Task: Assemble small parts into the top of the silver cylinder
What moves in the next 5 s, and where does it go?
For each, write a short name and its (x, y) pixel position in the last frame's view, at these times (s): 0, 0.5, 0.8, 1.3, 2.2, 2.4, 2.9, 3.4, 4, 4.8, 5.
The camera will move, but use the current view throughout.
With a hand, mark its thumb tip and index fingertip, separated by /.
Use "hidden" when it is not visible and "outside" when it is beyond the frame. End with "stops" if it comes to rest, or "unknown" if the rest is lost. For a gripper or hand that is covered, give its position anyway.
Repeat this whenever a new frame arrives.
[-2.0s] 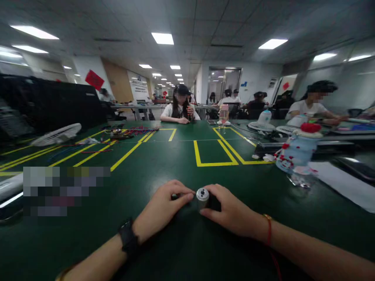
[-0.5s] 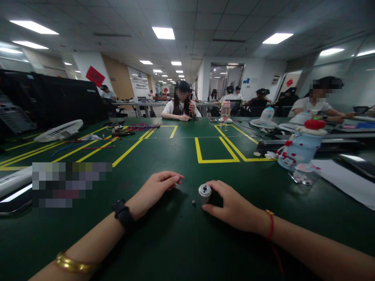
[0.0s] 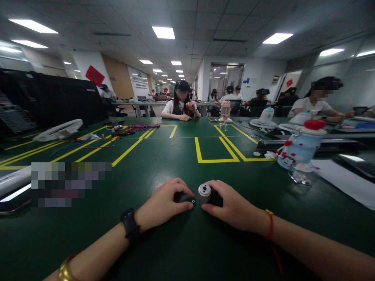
small metal ring nut: (193, 202) (193, 186) (202, 181) (205, 184) (204, 188) (204, 188) (204, 188) (204, 188) (204, 186) (199, 181) (193, 188)
left hand: (193, 204)/(195, 199) (193, 187)/(194, 188) (201, 182)/(204, 181) (203, 183)/(207, 184) (185, 178)/(187, 180) (186, 178)/(187, 181) (186, 180)/(188, 182) (195, 186)/(198, 188) (204, 185)/(206, 186) (198, 181)/(199, 184) (193, 188)/(193, 191)

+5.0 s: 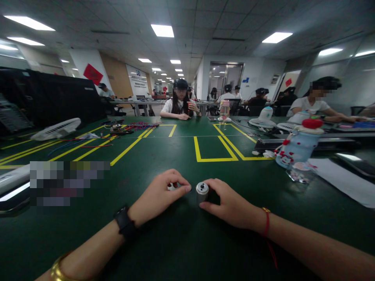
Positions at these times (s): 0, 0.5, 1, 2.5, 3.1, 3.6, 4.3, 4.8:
small metal ring nut: (190, 187) (193, 201) (192, 203) (192, 203) (192, 203) (191, 196) (204, 185) (203, 188)
left hand: (191, 186)/(191, 189) (193, 202)/(195, 203) (180, 174)/(184, 177) (180, 180)/(183, 178) (191, 207)/(194, 200) (191, 197)/(192, 196) (202, 186)/(206, 184) (195, 181)/(200, 181)

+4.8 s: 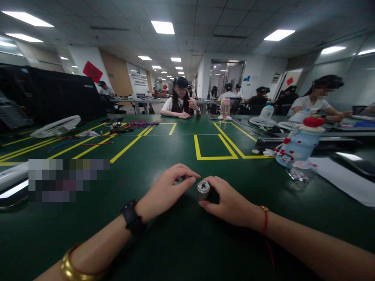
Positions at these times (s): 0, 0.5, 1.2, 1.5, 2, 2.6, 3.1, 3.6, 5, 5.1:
small metal ring nut: (203, 186) (203, 186) (203, 186) (203, 186) (202, 179) (194, 190) (193, 198) stops
left hand: (195, 178)/(201, 178) (180, 171)/(183, 171) (188, 180)/(191, 178) (196, 180)/(201, 179) (201, 179)/(204, 179) (194, 191)/(197, 192) (193, 199)/(197, 199) (180, 172)/(184, 171) (177, 169)/(181, 169) (177, 169)/(181, 170)

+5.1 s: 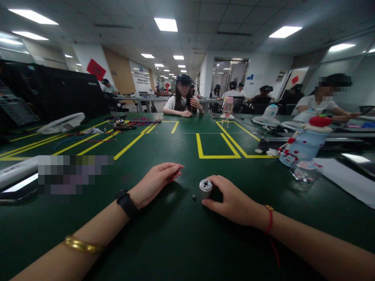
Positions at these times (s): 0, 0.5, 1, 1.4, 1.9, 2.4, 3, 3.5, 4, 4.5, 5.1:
small metal ring nut: (194, 197) (194, 197) (194, 195) (200, 177) (206, 181) stops
left hand: (180, 167)/(184, 168) (192, 202)/(195, 193) (195, 195)/(197, 195) (199, 178)/(202, 177) (205, 180)/(210, 180) (187, 168)/(189, 170) (181, 168)/(183, 170) (182, 170)/(184, 172) (186, 175)/(187, 177) (188, 178)/(190, 180) (206, 181)/(209, 182)

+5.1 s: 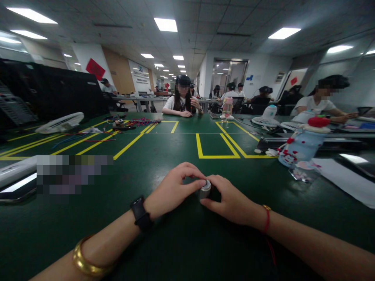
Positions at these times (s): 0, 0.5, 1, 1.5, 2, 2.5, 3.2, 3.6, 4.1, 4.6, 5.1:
small metal ring nut: (206, 182) (193, 188) (194, 195) (194, 197) (194, 197) (194, 197) (203, 180) (204, 185) stops
left hand: (206, 181)/(208, 182) (193, 188)/(196, 189) (194, 195)/(197, 194) (180, 169)/(180, 174) (180, 173)/(180, 176) (194, 198)/(197, 193) (201, 182)/(208, 179) (203, 185)/(212, 183) (191, 175)/(193, 176) (185, 170)/(188, 173) (187, 172)/(190, 174)

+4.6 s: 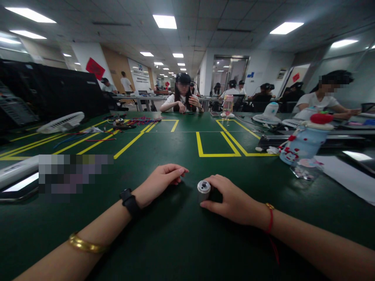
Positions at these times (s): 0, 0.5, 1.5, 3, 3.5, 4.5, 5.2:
small metal ring nut: (204, 185) (204, 185) (206, 183) (191, 199) (191, 199) (193, 191) (205, 183)
left hand: (185, 169)/(189, 172) (187, 171)/(190, 173) (207, 185)/(206, 182) (179, 165)/(183, 166) (170, 161)/(174, 160) (193, 192)/(194, 191) (203, 183)/(207, 182)

